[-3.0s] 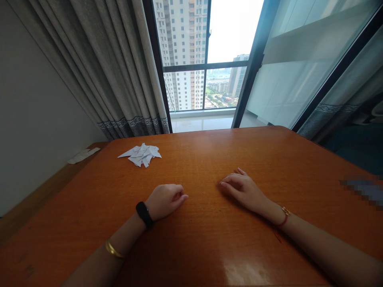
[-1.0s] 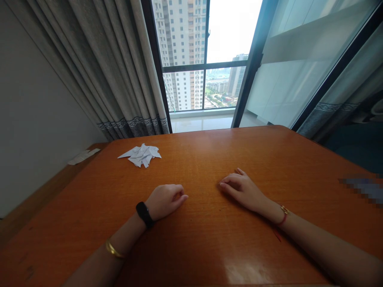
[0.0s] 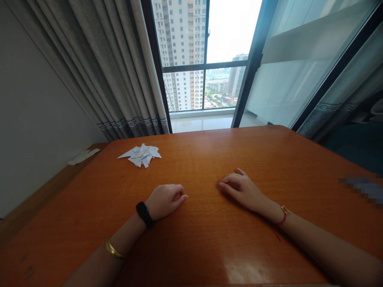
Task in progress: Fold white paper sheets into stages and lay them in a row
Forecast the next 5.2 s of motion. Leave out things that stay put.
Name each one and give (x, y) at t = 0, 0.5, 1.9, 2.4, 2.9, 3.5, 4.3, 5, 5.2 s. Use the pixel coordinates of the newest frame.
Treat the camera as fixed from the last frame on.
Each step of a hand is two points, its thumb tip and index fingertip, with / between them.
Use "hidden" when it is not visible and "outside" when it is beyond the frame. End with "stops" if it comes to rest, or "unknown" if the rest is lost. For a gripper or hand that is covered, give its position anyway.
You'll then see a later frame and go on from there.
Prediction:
pile of folded white papers: (142, 155) (142, 155) (142, 155) (142, 155) (142, 155) (142, 155) (171, 165) (200, 173) (200, 174)
left hand: (186, 196)/(181, 199) (187, 196)/(182, 198) (187, 196)/(182, 198) (186, 196)/(182, 198) (187, 196)/(182, 198) (186, 194)/(180, 198) (180, 162)/(172, 151) (181, 175)/(176, 169) (189, 175)/(185, 167)
right hand: (222, 185)/(222, 188) (222, 185)/(221, 188) (222, 186)/(221, 189) (222, 186)/(221, 188) (222, 186)/(221, 189) (221, 187)/(219, 188) (219, 187)/(219, 190) (213, 175)/(205, 173) (216, 171)/(208, 166)

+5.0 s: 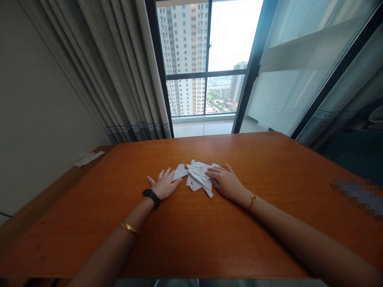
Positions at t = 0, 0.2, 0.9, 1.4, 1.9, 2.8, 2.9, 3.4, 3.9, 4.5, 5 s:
pile of folded white papers: (199, 175) (200, 176) (203, 167) (203, 167) (203, 167) (206, 173) (206, 173) (205, 175) (207, 174) (207, 171) (214, 169)
square folded white papers: hidden hidden (188, 171) (199, 185) (199, 185) (188, 180) (186, 179) (179, 174) (177, 174) (174, 172) (175, 172)
left hand: (182, 177)/(177, 172) (189, 177)/(186, 169) (186, 172)/(188, 171) (196, 184)/(201, 178) (196, 182)/(198, 179) (188, 177)/(188, 181) (187, 177)/(187, 179) (181, 173)/(181, 174) (179, 172)/(179, 173) (175, 171)/(175, 173) (176, 171)/(176, 172)
right hand: (212, 178)/(205, 175) (214, 173)/(207, 168) (206, 171)/(208, 174) (206, 178)/(204, 172) (207, 180)/(209, 171) (220, 169)/(223, 170) (217, 173)/(221, 172) (214, 173)/(217, 169) (222, 166)/(225, 165) (221, 172)/(219, 172) (198, 162)/(201, 162)

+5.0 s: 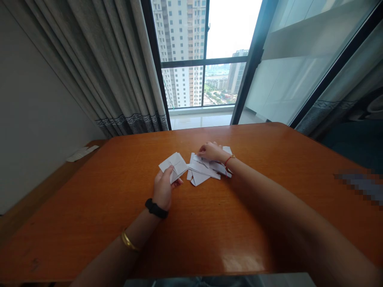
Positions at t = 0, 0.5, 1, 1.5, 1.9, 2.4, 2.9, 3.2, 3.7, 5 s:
square folded white papers: (174, 167) (185, 169) (200, 181) (202, 184) (205, 186) (207, 188) (213, 160) (242, 137) (236, 136) (238, 136)
triangular folded white papers: (175, 168) (175, 168) (175, 168) (175, 168) (175, 168) (175, 168) (175, 168) (175, 168) (175, 168) (189, 168)
left hand: (175, 165)/(175, 166) (186, 168)/(187, 164) (198, 180)/(194, 177) (199, 193)/(194, 171) (203, 196)/(207, 178) (204, 193)/(202, 176) (199, 182)/(200, 184) (202, 188)/(202, 185) (204, 196)/(203, 188) (194, 174)/(191, 174)
right hand: (198, 155)/(201, 155) (204, 141)/(206, 140) (215, 170)/(211, 171) (209, 187)/(205, 179) (211, 190)/(204, 181) (210, 187)/(209, 188) (220, 158)/(220, 160) (243, 136)/(245, 138) (240, 137)/(244, 135) (206, 179)/(209, 185)

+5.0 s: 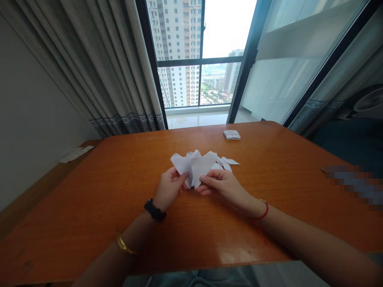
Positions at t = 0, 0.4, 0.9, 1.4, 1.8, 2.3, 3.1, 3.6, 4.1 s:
triangular folded white papers: (184, 166) (197, 173) (198, 171) (169, 155) (169, 159) (178, 163) (193, 167) (196, 169) (199, 171)
left hand: (190, 172)/(187, 172) (193, 174)/(194, 183) (200, 182)/(198, 185) (174, 160)/(173, 163) (173, 163)/(174, 165) (182, 167)/(182, 171) (202, 179)/(202, 177) (203, 182)/(202, 183) (197, 183)/(200, 182)
right hand: (201, 177)/(204, 182) (198, 182)/(205, 188) (198, 183)/(206, 186) (204, 177)/(204, 174) (213, 162)/(210, 161) (210, 166)/(211, 168) (202, 179)/(205, 170) (201, 180)/(204, 190) (200, 182)/(203, 183)

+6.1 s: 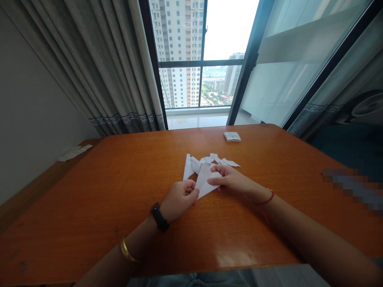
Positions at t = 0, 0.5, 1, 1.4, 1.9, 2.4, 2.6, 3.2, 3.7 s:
triangular folded white papers: (206, 180) (236, 145) (237, 147) stops
long narrow folded white paper: (196, 166) (196, 166) (196, 166) (200, 170) (192, 179) (160, 164) (150, 159) (192, 183) (193, 179)
long narrow folded white paper: (187, 167) (187, 167) (187, 167) (187, 167) (187, 167) (188, 171) (184, 171) (197, 171) (196, 172)
left hand: (201, 190)/(196, 197) (199, 183)/(200, 183) (199, 182)/(199, 183) (191, 175)/(191, 178) (195, 176)/(193, 173) (157, 161)/(160, 158) (150, 158)/(151, 154) (200, 184)/(201, 179) (199, 179)/(197, 177)
right hand: (207, 181)/(210, 177) (237, 145)/(244, 146) (242, 142)/(250, 142) (204, 179)/(209, 175) (202, 180)/(205, 177) (190, 170)/(184, 165) (186, 169)/(183, 167) (213, 168)/(214, 167) (206, 178)/(204, 173)

